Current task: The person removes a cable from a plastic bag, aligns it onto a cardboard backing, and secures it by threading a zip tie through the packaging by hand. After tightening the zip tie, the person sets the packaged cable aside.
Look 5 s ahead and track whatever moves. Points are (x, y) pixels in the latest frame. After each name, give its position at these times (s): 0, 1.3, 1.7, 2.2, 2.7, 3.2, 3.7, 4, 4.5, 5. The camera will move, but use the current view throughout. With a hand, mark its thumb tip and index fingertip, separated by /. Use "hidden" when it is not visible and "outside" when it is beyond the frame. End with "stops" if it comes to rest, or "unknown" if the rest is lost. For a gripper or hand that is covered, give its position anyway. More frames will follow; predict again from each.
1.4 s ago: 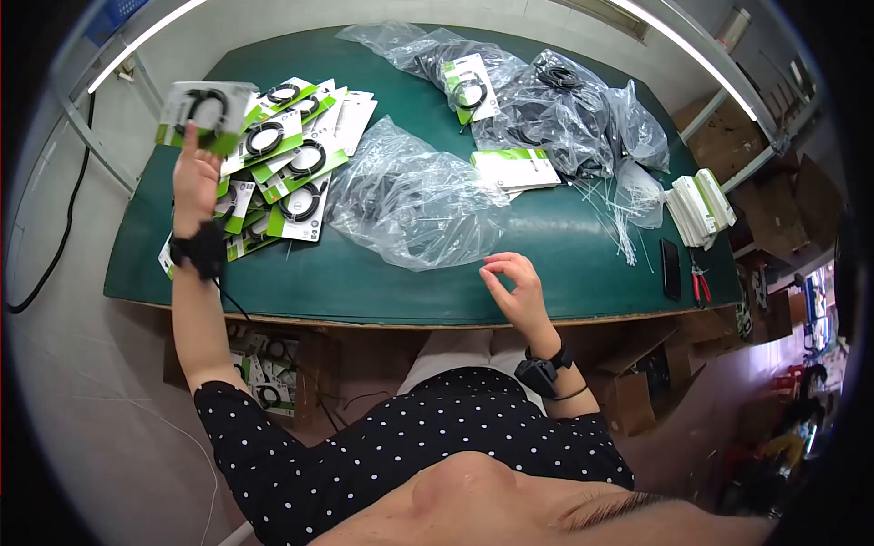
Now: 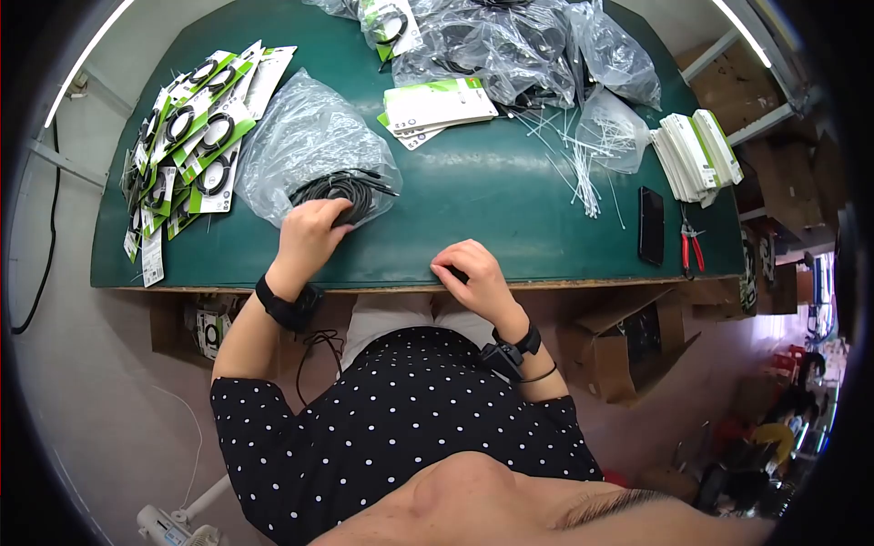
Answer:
coiled black cable: (341, 199) (439, 248) (482, 216) (436, 211) (429, 245) (464, 303) (447, 249) (451, 251) (445, 263) (444, 269)
left hand: (344, 224)/(349, 204) (427, 219)/(441, 217) (441, 212)/(440, 192) (409, 199)/(427, 183) (387, 217)/(418, 204) (448, 353)/(472, 325) (402, 209)/(441, 203) (400, 214)/(438, 212) (406, 238)/(437, 221) (423, 255)/(441, 231)
right hand: (440, 268)/(442, 266) (478, 235)/(462, 233) (484, 235)/(485, 216) (484, 253)/(477, 249) (482, 254)/(469, 241) (489, 275)/(474, 264) (510, 245)/(493, 266) (515, 241)/(500, 266) (513, 241)/(502, 269) (508, 238)/(494, 268)

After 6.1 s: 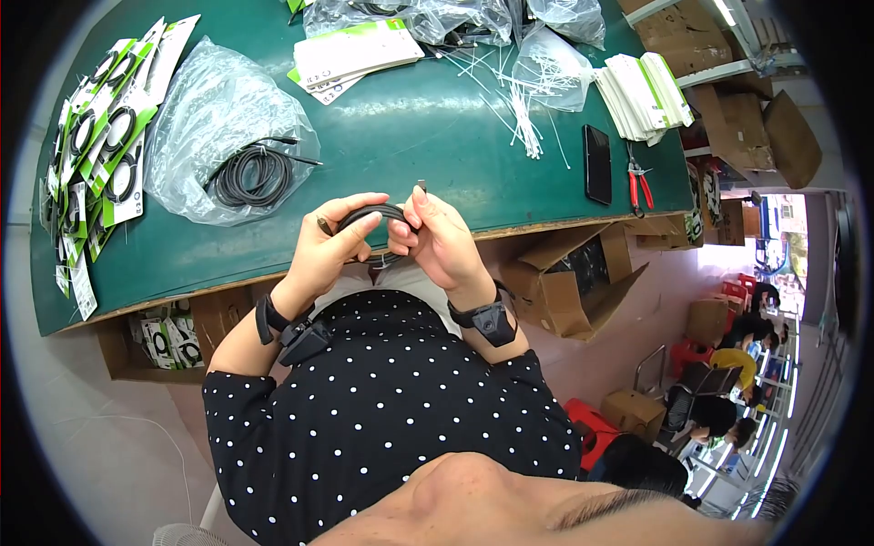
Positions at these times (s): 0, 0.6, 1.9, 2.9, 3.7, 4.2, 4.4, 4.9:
coiled black cable: (374, 228) (377, 230) (400, 276) (511, 225) (437, 233) (431, 243) stops
green-white cardboard backing card: (356, 49) (356, 49) (356, 49) (366, 44) (442, 243) (431, 250) stops
left hand: (372, 221)/(385, 200) (367, 199)/(382, 191) (416, 235)/(419, 255) (364, 79)/(368, 69) (429, 280)/(441, 268) (416, 285)/(423, 274) stops
right hand: (428, 187)/(417, 221) (395, 202)/(379, 194) (421, 263)/(421, 279) (535, 232)/(522, 243) (447, 236)/(438, 243) (455, 267)/(450, 248) (446, 274)/(441, 258) (458, 277)/(453, 262)

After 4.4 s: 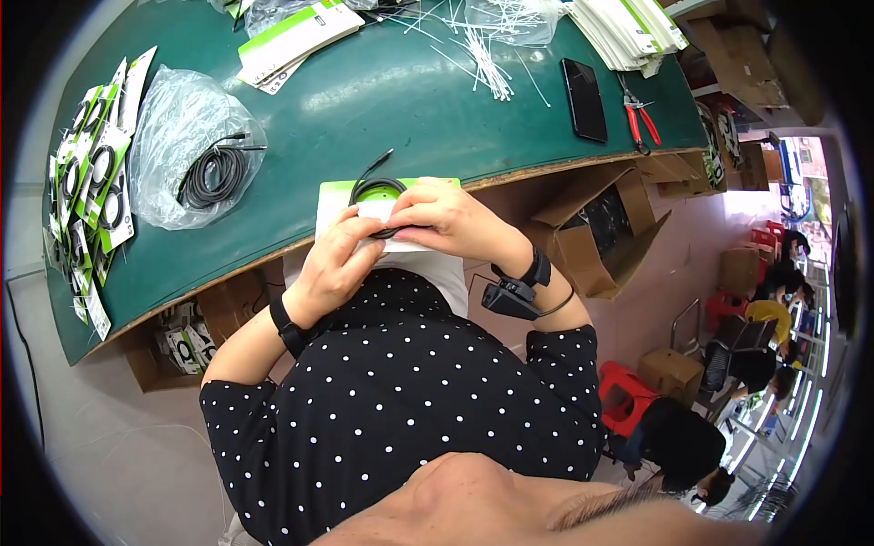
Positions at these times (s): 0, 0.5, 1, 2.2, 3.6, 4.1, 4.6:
coiled black cable: (378, 207) (376, 207) (378, 204) (377, 204) (331, 156) (322, 151) (325, 148)
green-white cardboard backing card: (388, 214) (387, 215) (391, 211) (394, 213) (364, 117) stops
white zip tie: hidden hidden hidden (477, 50) (377, 180) (364, 189) (366, 191)
left hand: (375, 254)/(379, 240) (375, 251)/(376, 239) (377, 249)/(376, 236) (360, 251)/(372, 238) (322, 149)/(318, 135) stops
right hand: (404, 238)/(393, 221) (417, 240)/(407, 223) (404, 234)/(397, 219) (461, 67)/(466, 62) (370, 185)/(385, 184) (356, 191)/(371, 191) (355, 194)/(371, 194)

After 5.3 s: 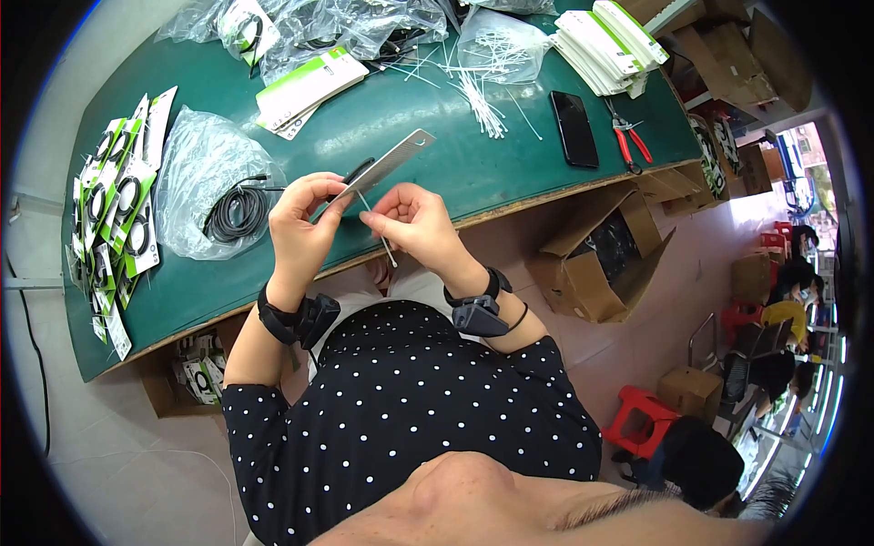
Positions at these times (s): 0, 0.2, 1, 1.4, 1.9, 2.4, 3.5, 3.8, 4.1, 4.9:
coiled black cable: (350, 179) (361, 181) (361, 203) (369, 209) hidden hidden hidden (399, 302) stops
green-white cardboard backing card: (374, 172) (381, 183) (386, 206) (400, 210) (394, 303) (399, 321) (400, 324) (422, 319) (413, 313) (414, 322)
white zip tie: (377, 228) (367, 209) (370, 234) (402, 241) (391, 250) (382, 288) (391, 292) (399, 291) (408, 290) (405, 300)
left hand: (343, 200)/(342, 186) (347, 209)/(347, 196) (355, 245)/(359, 239) (357, 227)/(360, 214) (380, 286)/(379, 274) (387, 299)/(387, 288) (397, 307)/(387, 299) (398, 319)/(389, 308) (377, 328)/(377, 319) (379, 329)/(380, 322)
right hand: (364, 217)/(378, 217) (363, 211)/(371, 197) (386, 266)/(380, 239) (393, 237)/(387, 224) (403, 248)/(395, 233) (395, 288)/(388, 282) (412, 295)/(401, 288) (440, 251)/(431, 251) (414, 269)/(411, 276) (412, 293)/(409, 290)

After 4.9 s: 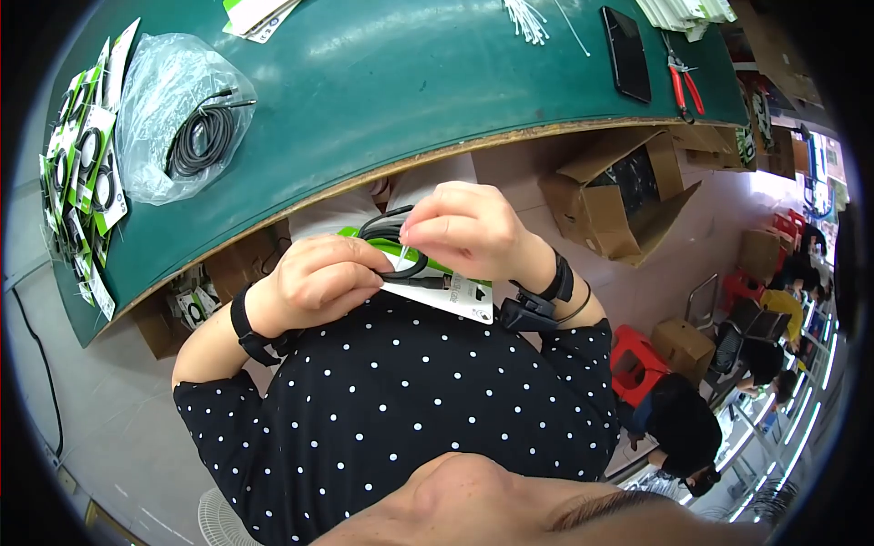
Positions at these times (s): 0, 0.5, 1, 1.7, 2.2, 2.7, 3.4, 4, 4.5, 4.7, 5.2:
coiled black cable: (391, 250) (393, 265) (392, 263) (392, 265) (392, 264) (391, 264) (389, 265) (391, 271) (389, 274) (386, 272) (381, 269)
green-white cardboard backing card: (417, 276) (418, 297) (406, 292) (406, 292) (416, 299) (415, 299) (414, 301) (416, 304) (413, 296) (411, 292) (411, 287)
white zip tie: (406, 248) (401, 286) (401, 280) (400, 284) (402, 282) (400, 283) (396, 285) (394, 289) (395, 284) stops
right hand: (416, 238)/(413, 237) (428, 279)/(419, 274) (430, 280)/(425, 273) (439, 288)/(430, 280) (431, 276)/(425, 273) (428, 279)/(426, 273) (423, 284)/(414, 278) (420, 281)/(416, 275) (422, 280)/(408, 275) (423, 276)/(403, 270) (417, 271)/(401, 266)

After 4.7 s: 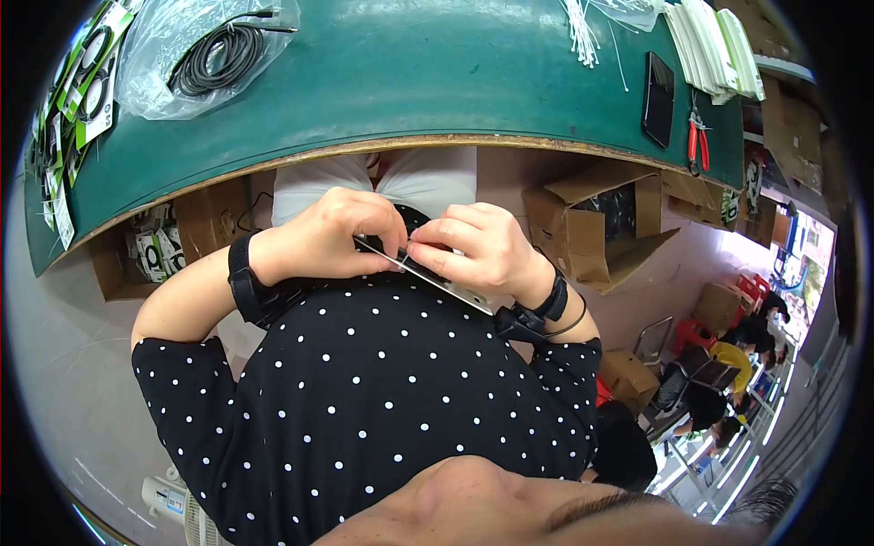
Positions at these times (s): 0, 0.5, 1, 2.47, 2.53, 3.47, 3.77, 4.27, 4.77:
coiled black cable: (397, 247) (393, 243) hidden (370, 233) (362, 225) (347, 114) (342, 66) (350, 66) (385, 87)
green-white cardboard backing card: (421, 274) (422, 269) hidden (432, 266) (434, 261) (422, 138) (416, 83) (416, 85) (444, 115)
white zip tie: (404, 258) (404, 255) (409, 249) hidden hidden (357, 113) (352, 113) (359, 143) (381, 155)
right hand: (436, 260)/(419, 249) (431, 253)/(418, 244) (432, 243)/(425, 233) (425, 247)/(413, 242) (428, 238)/(416, 232) (372, 151)/(372, 125) (367, 145)/(372, 122) (369, 179)/(359, 161) (394, 211)/(383, 197)

